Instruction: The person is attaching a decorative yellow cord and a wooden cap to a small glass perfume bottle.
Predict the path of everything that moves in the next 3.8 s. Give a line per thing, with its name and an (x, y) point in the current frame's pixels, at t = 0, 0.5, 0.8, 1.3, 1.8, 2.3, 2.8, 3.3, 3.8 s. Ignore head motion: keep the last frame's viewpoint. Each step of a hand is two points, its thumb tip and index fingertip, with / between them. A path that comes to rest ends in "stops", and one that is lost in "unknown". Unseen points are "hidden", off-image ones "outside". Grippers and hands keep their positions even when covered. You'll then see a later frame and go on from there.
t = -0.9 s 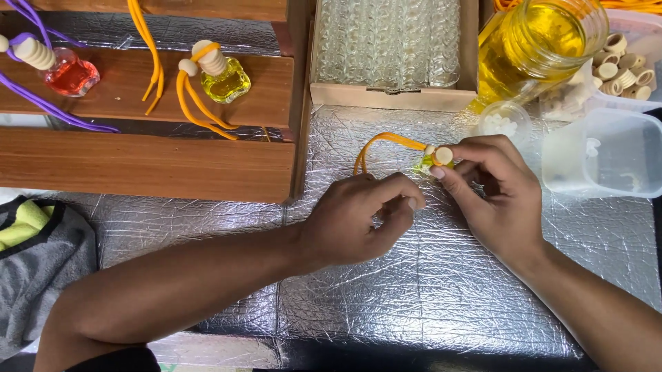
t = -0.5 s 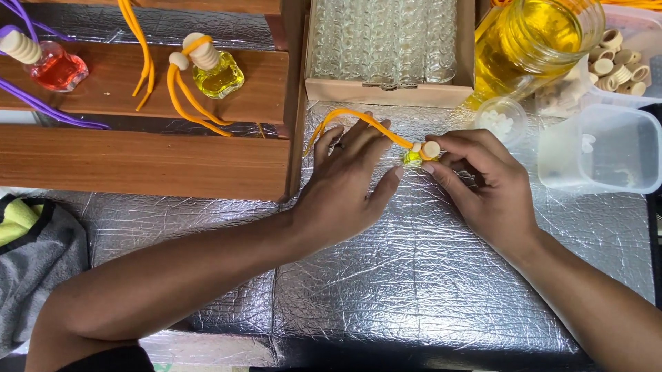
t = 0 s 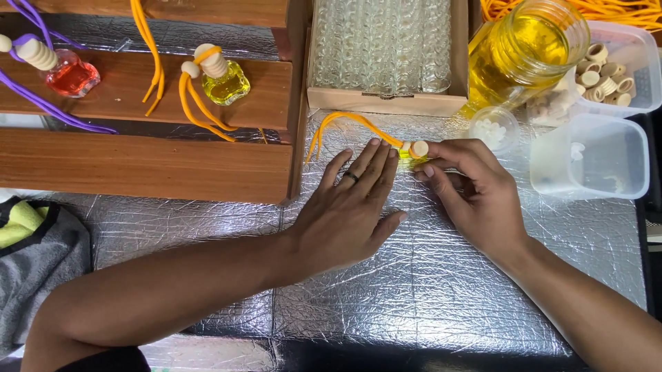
small yellow perfume bottle with wooden cap and yellow cord: (413, 154) (398, 141) (400, 137) (397, 136) (390, 131) (392, 129) (396, 125) (396, 118) (396, 116)
left hand: (404, 216)/(396, 154) (404, 214)/(382, 143) (406, 214)/(383, 136) (406, 214)/(381, 136) (408, 212)/(373, 129) (407, 211)/(375, 127) (402, 194)/(377, 124) (402, 194)/(384, 129) (405, 195)/(385, 136)
right hand: (430, 175)/(426, 148) (414, 186)/(413, 141) (414, 188)/(415, 138) (407, 203)/(412, 137) (402, 204)/(404, 140) (401, 202)/(405, 138) (406, 194)/(411, 132) (403, 186)/(410, 126) (410, 184)/(408, 140)

